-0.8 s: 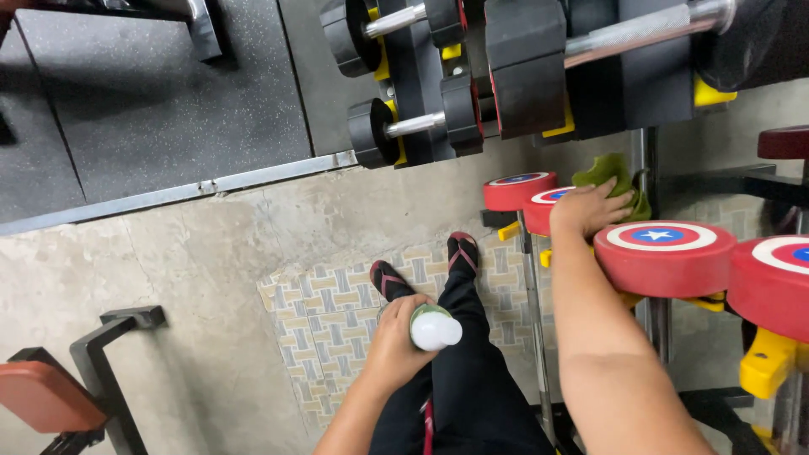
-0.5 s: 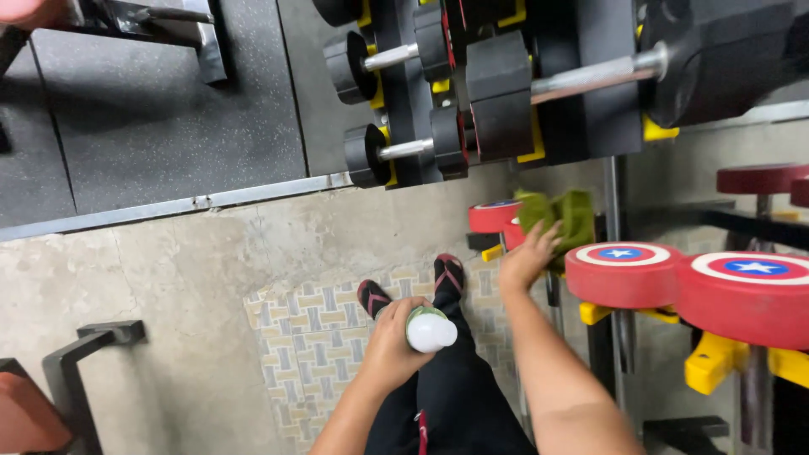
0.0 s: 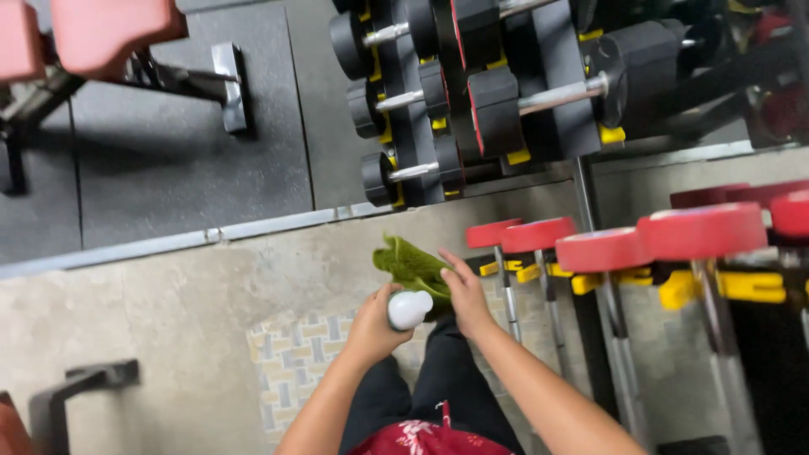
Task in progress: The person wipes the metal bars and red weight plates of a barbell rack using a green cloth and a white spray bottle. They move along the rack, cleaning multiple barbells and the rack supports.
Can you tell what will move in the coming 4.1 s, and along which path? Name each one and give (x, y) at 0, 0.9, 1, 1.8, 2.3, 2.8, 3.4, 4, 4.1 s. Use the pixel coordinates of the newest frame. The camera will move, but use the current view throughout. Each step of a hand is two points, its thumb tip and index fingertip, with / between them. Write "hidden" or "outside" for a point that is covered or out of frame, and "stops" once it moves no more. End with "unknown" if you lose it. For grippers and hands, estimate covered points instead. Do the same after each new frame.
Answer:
green cloth: (415, 268) (439, 411) (447, 410) outside outside outside outside outside outside
spray bottle with white top: (402, 310) (393, 428) (395, 426) outside outside outside outside outside outside
left hand: (411, 328)/(401, 288) (412, 440)/(405, 403) (413, 442)/(410, 406) outside outside outside outside outside outside
right hand: (445, 271)/(442, 251) (475, 419)/(440, 401) (484, 422)/(444, 408) outside outside outside outside outside outside

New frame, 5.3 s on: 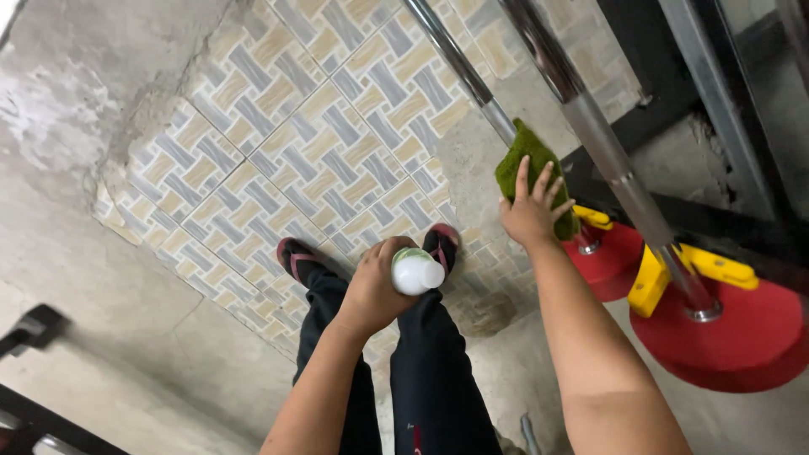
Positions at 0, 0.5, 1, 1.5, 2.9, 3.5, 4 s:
green cloth: (533, 171) (531, 150) (496, 100) (472, 89) (375, 44) (263, 25) (401, 150)
spray bottle with white top: (408, 269) (386, 252) (317, 220) (331, 222) (345, 212) (331, 236) (335, 274)
left hand: (427, 289)/(412, 244) (403, 270)/(383, 223) (341, 236)/(315, 194) (353, 233)/(326, 196) (370, 224)/(337, 188) (356, 247)/(319, 213) (360, 289)/(315, 244)
right hand: (499, 195)/(528, 157) (505, 183)/(533, 135) (492, 115)/(522, 61) (459, 124)/(475, 55) (400, 49)/(375, 19) (289, 16)/outside (418, 116)/(400, 103)

